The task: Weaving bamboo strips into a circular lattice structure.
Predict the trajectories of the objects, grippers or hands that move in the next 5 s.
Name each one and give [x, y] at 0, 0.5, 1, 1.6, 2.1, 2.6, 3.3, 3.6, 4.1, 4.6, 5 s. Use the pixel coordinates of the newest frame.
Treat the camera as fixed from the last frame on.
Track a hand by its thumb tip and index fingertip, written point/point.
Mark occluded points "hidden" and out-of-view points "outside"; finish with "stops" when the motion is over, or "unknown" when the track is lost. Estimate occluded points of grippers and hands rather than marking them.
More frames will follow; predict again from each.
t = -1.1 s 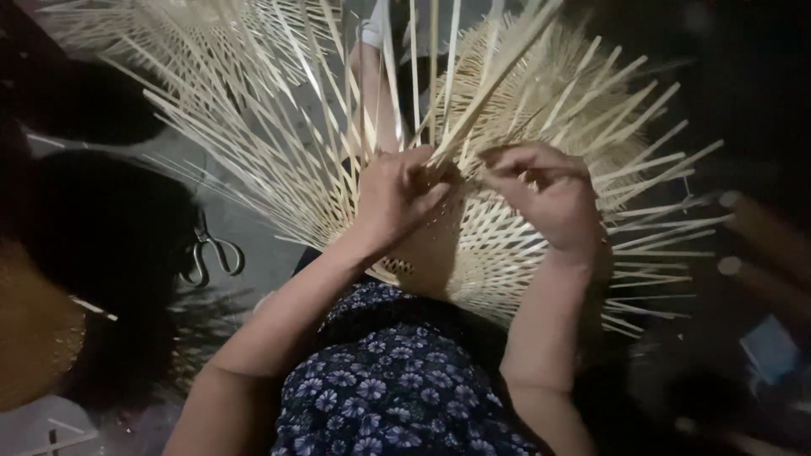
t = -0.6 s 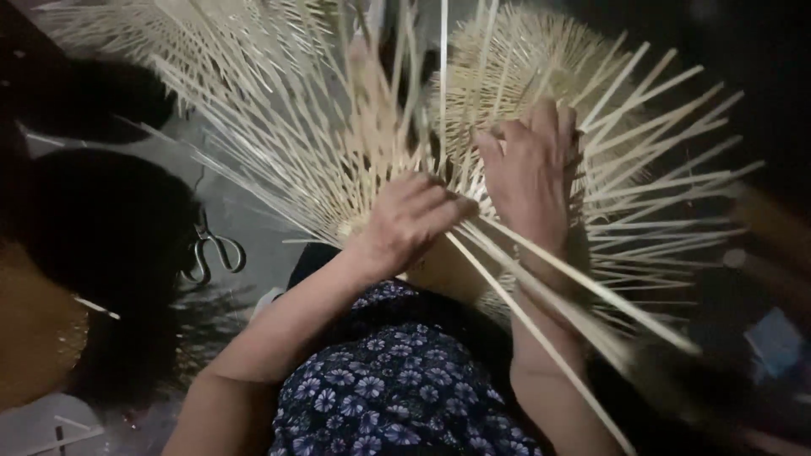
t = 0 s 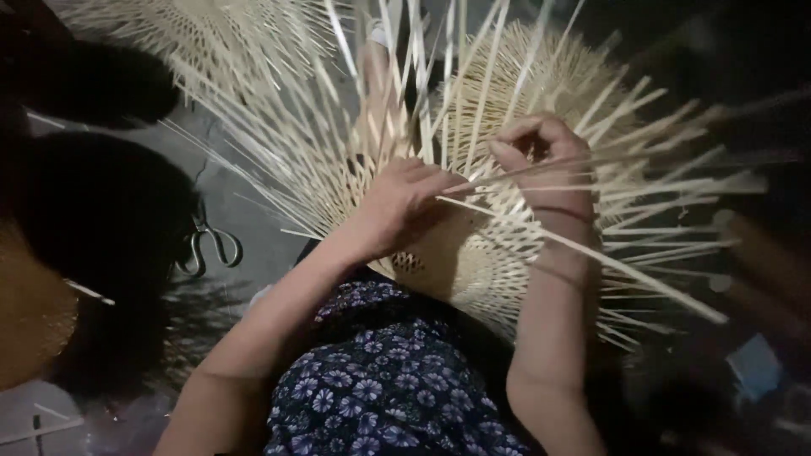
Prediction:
circular woven bamboo lattice with long loose strips: [456, 228] [462, 220] [461, 224] [464, 225] [466, 230] [460, 228] [461, 227] [462, 227] [462, 227] [463, 229] [436, 190]
left hand: [454, 204]/[463, 188] [467, 203]/[473, 198] [460, 183]/[450, 183] [456, 173]/[431, 121] [471, 213]/[449, 183] [466, 204]/[461, 195] [465, 191]/[460, 185] [462, 191]/[458, 182] [466, 197]/[461, 192] [465, 209]/[467, 199] [444, 162]/[444, 153]
right hand: [489, 149]/[495, 147] [484, 164]/[495, 158] [524, 213]/[523, 203] [519, 143]/[528, 130] [525, 148]/[536, 120] [519, 161]/[508, 153] [519, 167]/[527, 169] [525, 160]/[527, 160] [504, 143]/[508, 134] [517, 168]/[523, 163] [507, 130]/[513, 126]

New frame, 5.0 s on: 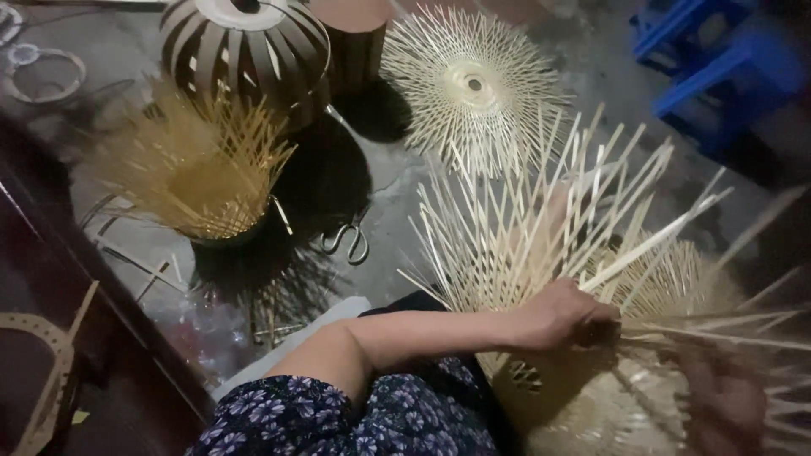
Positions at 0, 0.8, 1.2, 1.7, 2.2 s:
circular woven bamboo lattice with long loose strips: [577, 352] [588, 369] [625, 369] [646, 399] [634, 408]
left hand: [605, 338]/[608, 331] [623, 363]/[632, 367] [623, 343]/[637, 339] [634, 363]/[641, 362] [635, 375]/[635, 371]
right hand: [673, 349]/[677, 349] [686, 365]/[694, 350] [721, 337]/[723, 331] [712, 369]/[716, 368] [703, 344]/[721, 341]

